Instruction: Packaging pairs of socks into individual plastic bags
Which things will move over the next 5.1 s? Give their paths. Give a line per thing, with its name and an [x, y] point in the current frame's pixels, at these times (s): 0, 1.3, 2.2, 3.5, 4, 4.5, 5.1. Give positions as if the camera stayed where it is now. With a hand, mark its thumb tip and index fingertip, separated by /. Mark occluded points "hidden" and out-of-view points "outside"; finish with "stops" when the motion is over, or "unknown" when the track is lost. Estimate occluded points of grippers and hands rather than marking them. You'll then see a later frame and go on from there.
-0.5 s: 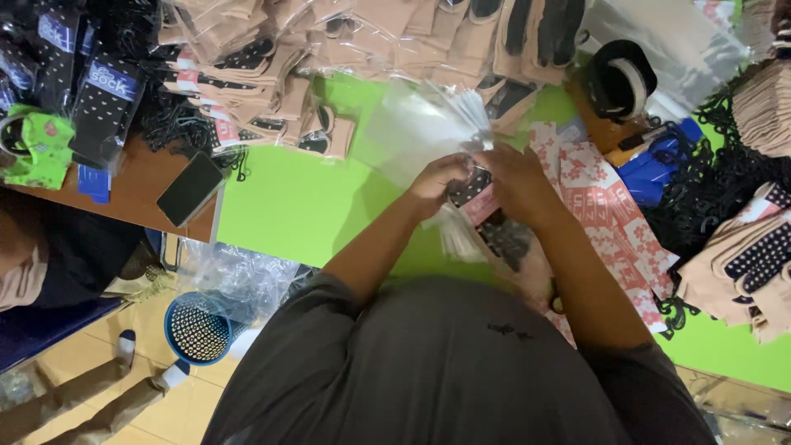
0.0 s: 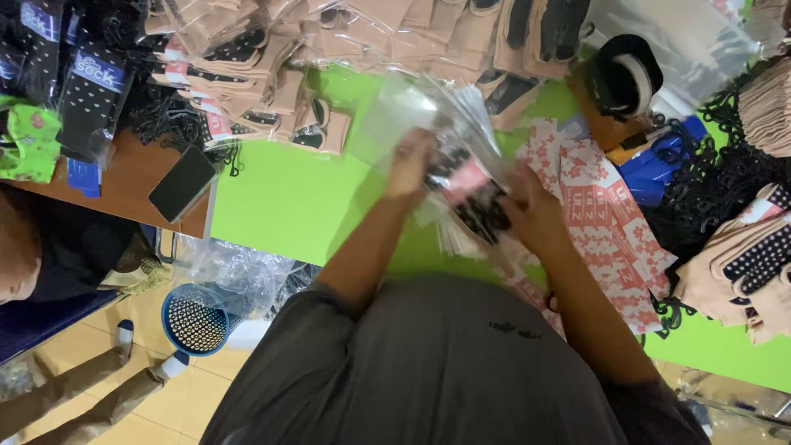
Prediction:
bagged pair of beige and black dotted socks: [476, 204] [508, 230] [495, 218] hidden hidden hidden hidden
beige and black dotted socks with pink label: [750, 257] [750, 257] [750, 257] [750, 257] [779, 243] [676, 225] [556, 282]
left hand: [437, 144]/[438, 144] [482, 222]/[490, 202] [464, 200]/[480, 182] [456, 171]/[462, 145] [456, 200]/[456, 183] [441, 202]/[440, 202] [452, 206]/[453, 189]
right hand: [495, 203]/[504, 178] [547, 196]/[536, 214] [647, 165]/[659, 164] unknown

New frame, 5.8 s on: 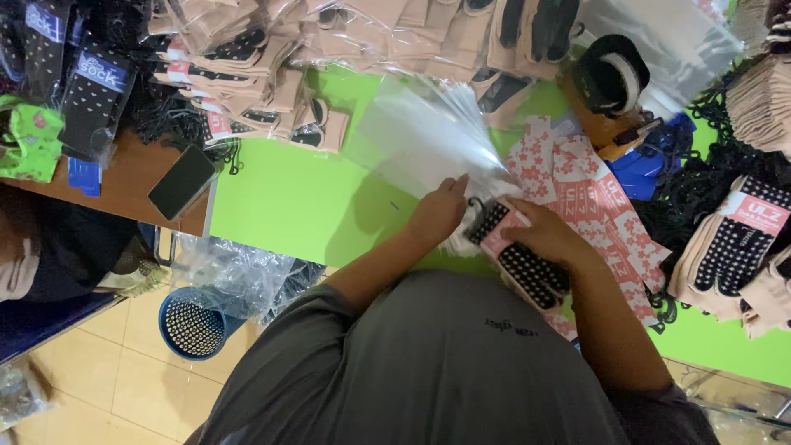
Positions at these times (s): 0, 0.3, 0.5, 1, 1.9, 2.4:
beige and black dotted socks with pink label: [524, 260] [517, 238] [495, 224] [507, 228] [470, 237] [464, 232]
clear plastic bag: hidden [435, 160] [452, 166] [501, 177] [474, 222] [468, 222]
left hand: [460, 202]/[466, 175] [472, 202]/[481, 176] [481, 186]/[472, 165] [511, 211]/[505, 190] [443, 206]/[484, 233] [452, 161]/[479, 172]
right hand: [498, 233]/[503, 198] [501, 211]/[518, 172] [488, 203]/[528, 162] [511, 190]/[562, 128] [483, 230]/[473, 225] [509, 248]/[488, 239]

